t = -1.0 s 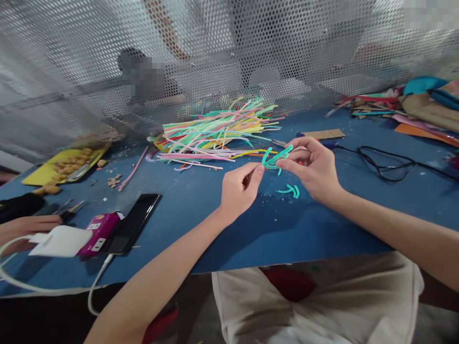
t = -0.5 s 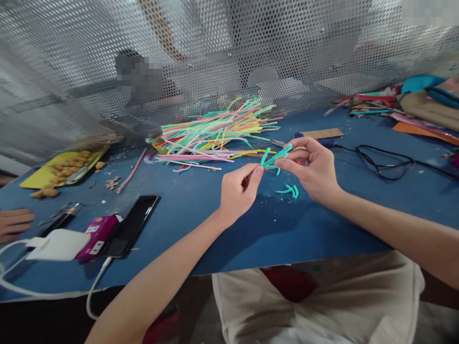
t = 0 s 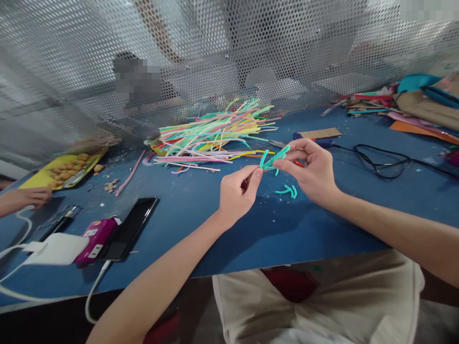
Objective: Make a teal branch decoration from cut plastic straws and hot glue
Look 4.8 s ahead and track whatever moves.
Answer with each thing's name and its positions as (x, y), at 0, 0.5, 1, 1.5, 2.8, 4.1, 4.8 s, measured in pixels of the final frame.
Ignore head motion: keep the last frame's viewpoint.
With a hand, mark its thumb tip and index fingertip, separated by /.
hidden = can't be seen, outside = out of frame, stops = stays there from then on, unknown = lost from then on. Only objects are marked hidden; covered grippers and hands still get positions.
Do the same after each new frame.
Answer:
teal straw branch with several twigs: (272, 160) (272, 160) (270, 159) (273, 162) (272, 162) (265, 163) (263, 151)
left hand: (262, 173)/(265, 174) (261, 171)/(264, 172) (268, 176)/(266, 162) (272, 169)/(267, 168) (265, 167)/(260, 166) (271, 181)/(259, 155) (270, 175)/(265, 158)
right hand: (273, 164)/(287, 153) (280, 162)/(277, 150) (278, 165)/(279, 163) (278, 168)/(280, 165) (286, 168)/(280, 151) (277, 159)/(275, 161) (274, 179)/(275, 176)

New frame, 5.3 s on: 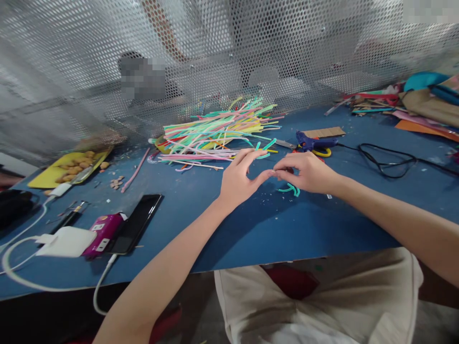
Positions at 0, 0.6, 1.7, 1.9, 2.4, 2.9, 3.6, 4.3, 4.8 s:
teal straw branch with several twigs: (265, 146) (266, 146) (269, 153) (274, 160) (272, 165) stops
left hand: (274, 173)/(267, 154) (263, 165)/(265, 151) (265, 165)/(260, 151) (265, 167)/(263, 164) (267, 171)/(265, 169) stops
right hand: (276, 175)/(275, 177) (280, 162)/(280, 166) (286, 157)/(283, 157) (300, 144)/(294, 144) (281, 164)/(276, 163) (281, 167)/(274, 168) (278, 170)/(274, 171) (276, 169)/(275, 164) (275, 167)/(278, 169)

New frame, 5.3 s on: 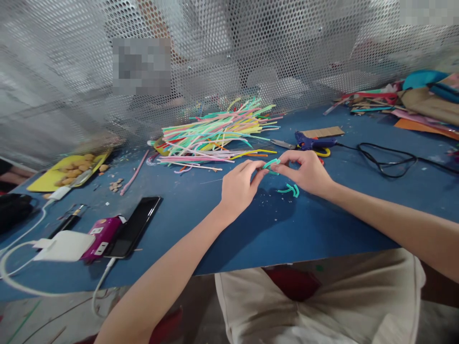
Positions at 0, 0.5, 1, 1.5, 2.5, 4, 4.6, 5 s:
teal straw branch with several twigs: (272, 164) (268, 166) (277, 177) (274, 178) (276, 177) (297, 128) (293, 127) (283, 141)
left hand: (266, 171)/(265, 167) (266, 171)/(264, 173) (273, 178)/(268, 183) (273, 180)/(267, 186) (269, 181)/(267, 187) (254, 168)/(253, 167) (258, 176)/(259, 176) (257, 176)/(259, 177)
right hand: (272, 168)/(278, 172) (275, 171)/(267, 162) (280, 175)/(279, 173) (286, 177)/(282, 180) (281, 175)/(272, 173) (311, 128)/(306, 132) (310, 128)/(306, 127) (297, 142)/(293, 141)

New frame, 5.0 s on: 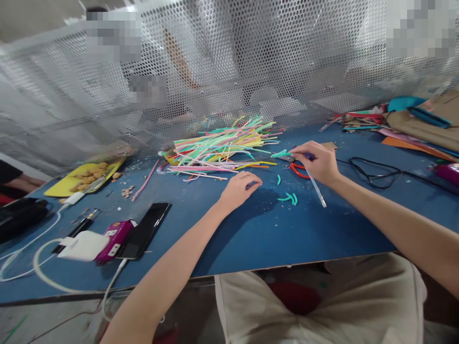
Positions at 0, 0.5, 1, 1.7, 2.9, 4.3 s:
teal straw branch with several twigs: (282, 155) (278, 155) (276, 159) (262, 184) (264, 195) (264, 195)
left hand: (260, 185)/(261, 186) (259, 187)/(262, 188) (263, 183)/(264, 182) (238, 164)/(238, 168) (260, 181)/(264, 182) (271, 204)/(266, 188)
right hand: (294, 155)/(291, 155) (291, 157)/(289, 156) (287, 160)/(286, 158) (272, 181)/(270, 180) (271, 188)/(263, 182) (275, 200)/(273, 202)

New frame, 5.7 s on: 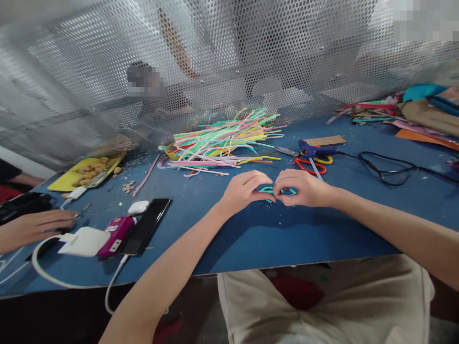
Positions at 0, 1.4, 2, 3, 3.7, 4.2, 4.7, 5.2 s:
left hand: (275, 203)/(271, 185) (276, 202)/(271, 184) (269, 175)/(273, 174) (276, 183)/(266, 181) (273, 178)/(269, 181) (273, 179)/(270, 180) (268, 177)/(265, 176) (270, 181)/(268, 176)
right hand: (280, 197)/(277, 200) (280, 196)/(278, 199) (282, 175)/(281, 174) (280, 184)/(281, 183) (278, 187)/(274, 186) (278, 186)/(275, 185) (278, 184)/(272, 181) (277, 184)/(267, 182)

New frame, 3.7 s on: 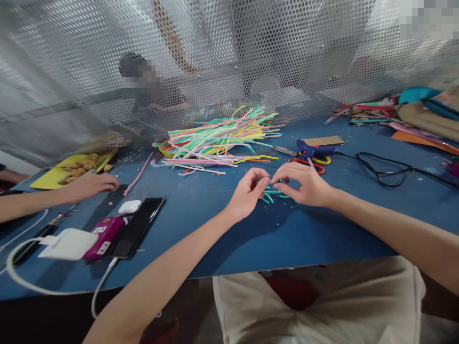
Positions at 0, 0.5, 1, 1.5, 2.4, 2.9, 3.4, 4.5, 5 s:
left hand: (272, 178)/(267, 181) (271, 179)/(268, 180) (266, 177)/(263, 176) (268, 181)/(266, 176) (273, 205)/(268, 180) (274, 207)/(270, 181) (274, 207)/(270, 181) (273, 204)/(269, 180) (272, 203)/(266, 178)
right hand: (277, 188)/(273, 187) (276, 187)/(273, 186) (277, 184)/(270, 181) (276, 185)/(265, 183) (277, 201)/(274, 202) (280, 201)/(277, 205) (281, 199)/(278, 203) (279, 199)/(275, 203) (281, 198)/(279, 200)

